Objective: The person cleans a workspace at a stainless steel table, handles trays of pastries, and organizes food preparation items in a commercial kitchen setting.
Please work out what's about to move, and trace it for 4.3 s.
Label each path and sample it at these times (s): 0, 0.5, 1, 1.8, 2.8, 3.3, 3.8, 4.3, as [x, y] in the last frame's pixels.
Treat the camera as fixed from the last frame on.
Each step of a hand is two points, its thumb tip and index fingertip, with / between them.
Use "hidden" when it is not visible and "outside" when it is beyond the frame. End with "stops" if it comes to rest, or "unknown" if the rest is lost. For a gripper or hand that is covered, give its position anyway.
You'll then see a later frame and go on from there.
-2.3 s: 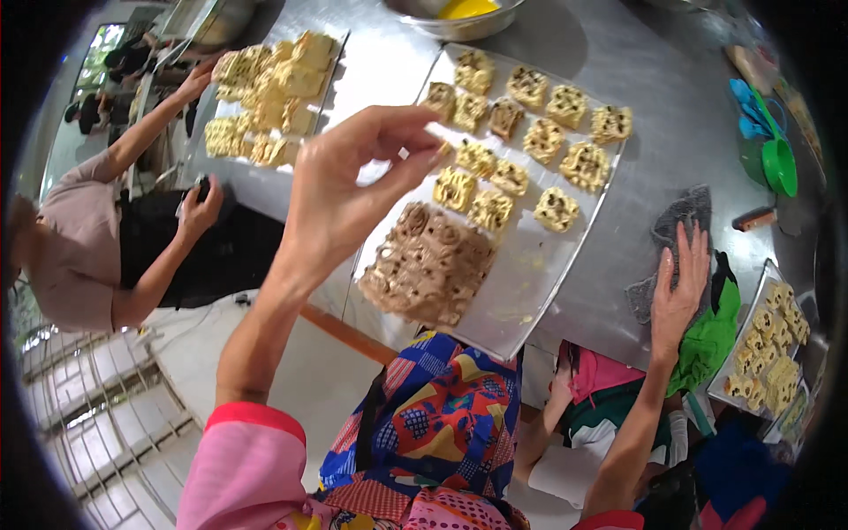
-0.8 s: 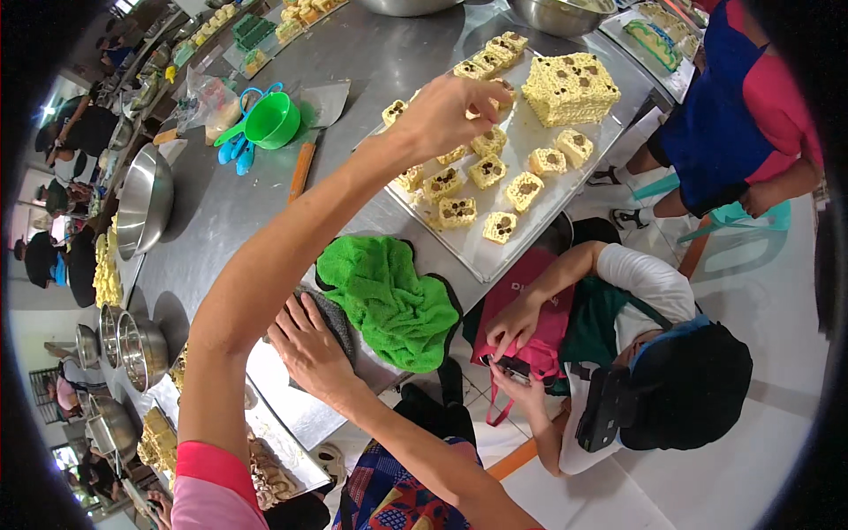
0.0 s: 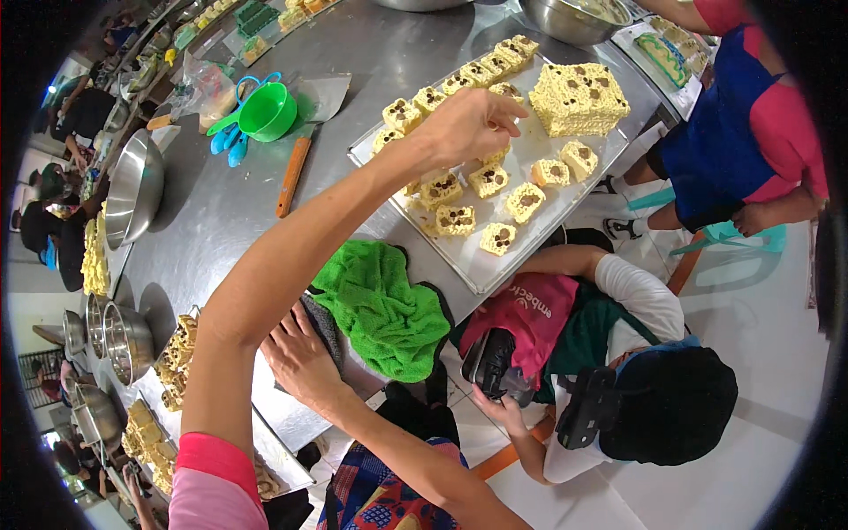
gray cleaning cloth: [315, 338] [282, 328] [288, 318] [291, 320] [267, 308] [275, 317] [243, 212] [272, 194]
wooden-handled metal scraper: [306, 130] [306, 130] [306, 130] [306, 130] [306, 130] [306, 130] [317, 124] [201, 126]
left hand: [504, 135]/[524, 113] [275, 192]/[286, 168] [253, 136]/[256, 132] [286, 121]/[292, 107] [549, 158]/[565, 136] [249, 154]/[250, 146] [327, 167]/[319, 144] [201, 172]/[198, 156]
right hand: [269, 352]/[260, 318] [271, 343]/[264, 318] [281, 345]/[270, 319] [275, 347]/[267, 320] [265, 357]/[256, 320] [275, 344]/[254, 309] [243, 243]/[233, 209] [257, 207]/[256, 177]

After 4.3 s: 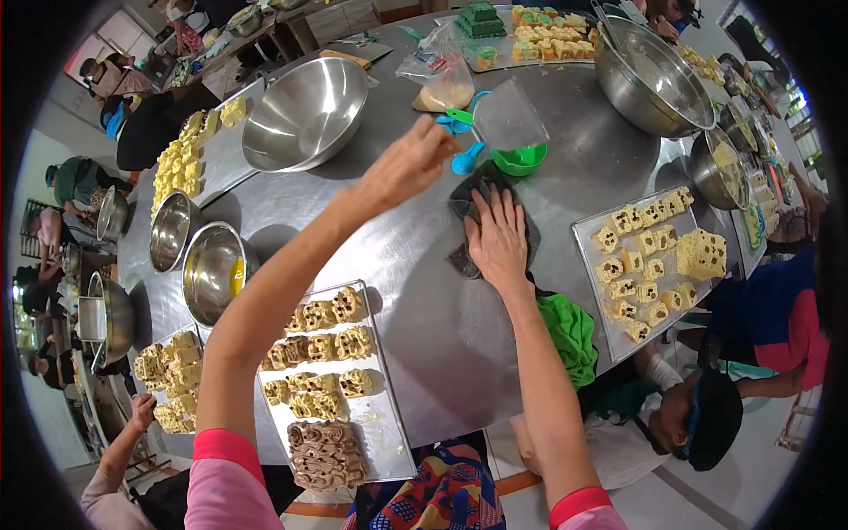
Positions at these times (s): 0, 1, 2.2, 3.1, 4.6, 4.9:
gray cleaning cloth: [490, 219] [532, 198] [514, 472] [492, 448] [328, 206] [322, 197]
green measuring cup: [519, 155] [366, 148] [461, 483] [418, 365] hidden hidden
wooden-handled metal scraper: [482, 127] [334, 120] [455, 477] [429, 381] hidden hidden
left hand: [448, 164]/[453, 147] [337, 160]/[323, 142] [441, 499]/[434, 487] [446, 391]/[433, 375] [250, 461]/[239, 448] [218, 377]/[214, 365]
right hand: [470, 221]/[479, 194] [519, 181]/[536, 165] [523, 470]/[522, 458] [506, 453]/[505, 439] [315, 212]/[308, 185] [329, 211]/[313, 192]

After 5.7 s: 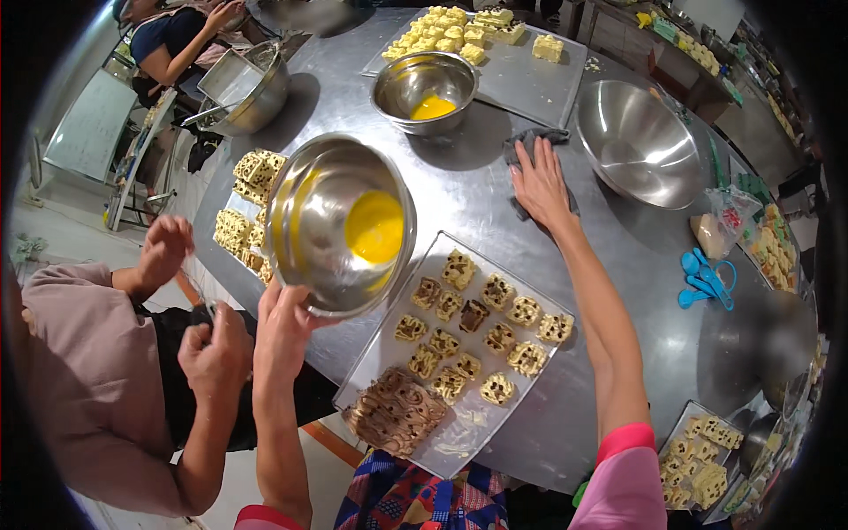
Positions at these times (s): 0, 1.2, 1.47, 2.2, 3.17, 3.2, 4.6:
gray cleaning cloth: [538, 170] [641, 310] [617, 346] [504, 494] [518, 516] [514, 518] [500, 440]
steel bowl with yellow liquid: [339, 225] [541, 187] [528, 192] hidden [488, 270] stops
left hand: [305, 287]/[315, 271] [499, 193]/[502, 196] [488, 176]/[486, 175] [466, 529]/[493, 514] [506, 523]/[498, 513] [503, 524]/[496, 515] [353, 425]/[380, 420]
right hand: [513, 172]/[522, 145] [633, 318]/[640, 295] [603, 361]/[615, 336] [494, 507]/[505, 490] [519, 528]/[526, 516] outside/[529, 520] [503, 448]/[513, 429]

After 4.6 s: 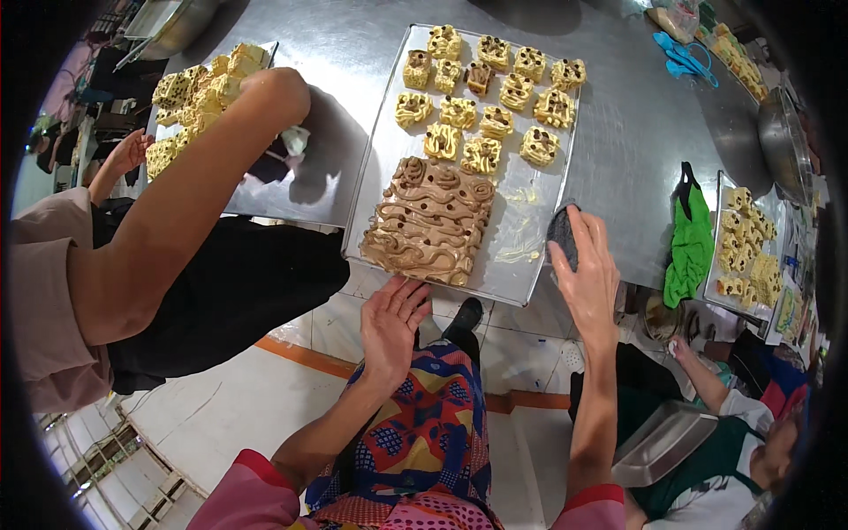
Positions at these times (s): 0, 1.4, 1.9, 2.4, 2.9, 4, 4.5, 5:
gray cleaning cloth: [563, 236] [530, 292] [612, 283] [590, 170] [578, 219] [489, 292] [563, 269] [561, 341]
left hand: [374, 291]/[405, 278] [359, 288]/[409, 272] [358, 288]/[404, 270] [357, 288]/[404, 273] [361, 285]/[407, 272] [357, 283]/[412, 272] [357, 283]/[418, 271] [317, 284]/[358, 268]
right hand: [570, 247]/[573, 215] [549, 320]/[524, 297] [612, 276]/[610, 256] [591, 155]/[590, 132] [565, 235]/[565, 214] [512, 319]/[494, 290] [570, 282]/[564, 250] [551, 331]/[551, 314]

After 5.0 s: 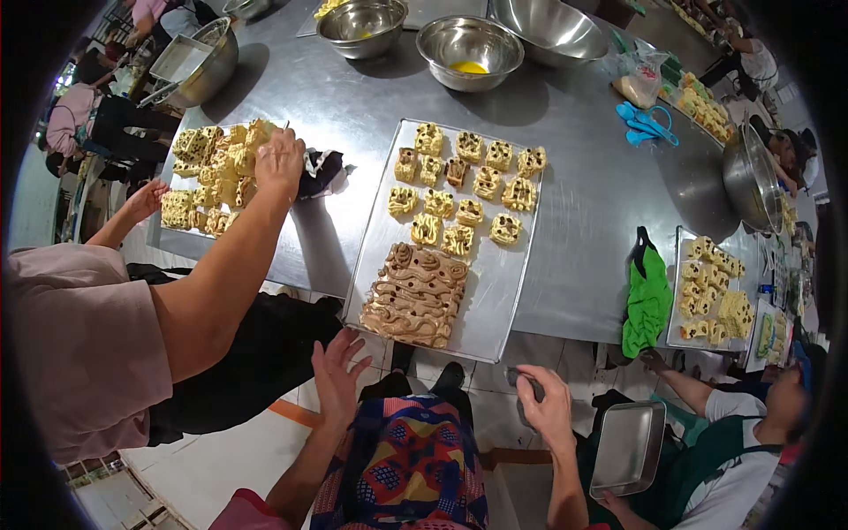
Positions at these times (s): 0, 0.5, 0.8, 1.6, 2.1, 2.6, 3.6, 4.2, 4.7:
gray cleaning cloth: [525, 392] [502, 387] [507, 382] [513, 366] [506, 361] [509, 361] hidden hidden [390, 420]
left hand: [317, 343]/[351, 331] [304, 335]/[341, 325] [314, 333]/[351, 322] [360, 332]/[353, 315] [358, 324]/[356, 313] [368, 322]/[365, 312] [367, 323]/[363, 313] [370, 323]/[366, 312] [328, 348]/[325, 334]
right hand: [515, 384]/[515, 371] [500, 362]/[499, 368] [508, 355]/[507, 361] [512, 359]/[525, 343] [507, 355]/[512, 337] [514, 347]/[518, 334] [450, 377]/[451, 347] [415, 359]/[417, 324] [382, 392]/[370, 350]

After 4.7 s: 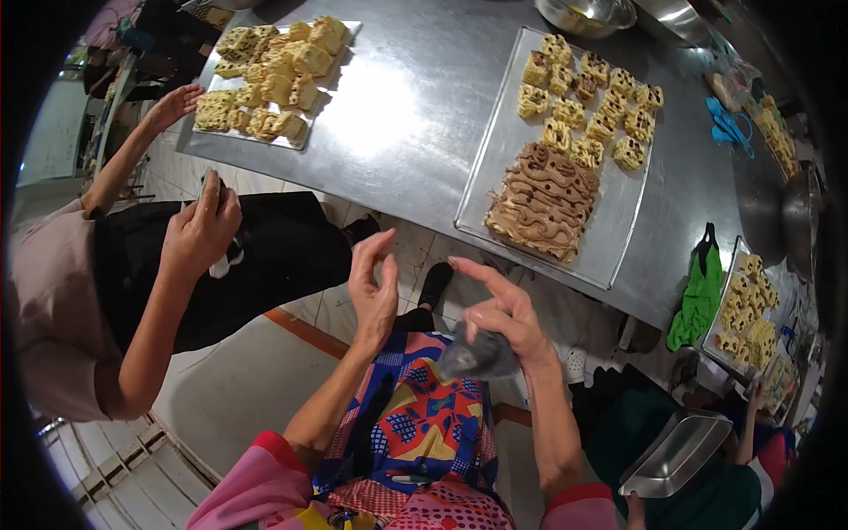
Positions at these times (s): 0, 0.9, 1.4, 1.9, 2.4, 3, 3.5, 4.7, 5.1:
gray cleaning cloth: [477, 355] [573, 510] [579, 406] [637, 360] [671, 303] [669, 255] [722, 167] [677, 143] [659, 274]
left hand: [395, 257]/[397, 237] [471, 350]/[486, 328] [587, 383]/[590, 372] [649, 353]/[647, 316] [684, 331]/[693, 293] [682, 283]/[693, 260] [726, 189]/[734, 175] [683, 163]/[689, 144] [655, 297]/[670, 281]
right hand: [477, 315]/[465, 259] [579, 492]/[567, 485] [613, 423]/[632, 389] [633, 378]/[609, 339] [688, 337]/[669, 301] [679, 308]/[697, 289] [677, 312]/[688, 291] [690, 320]/[715, 299] [681, 362]/[695, 345]

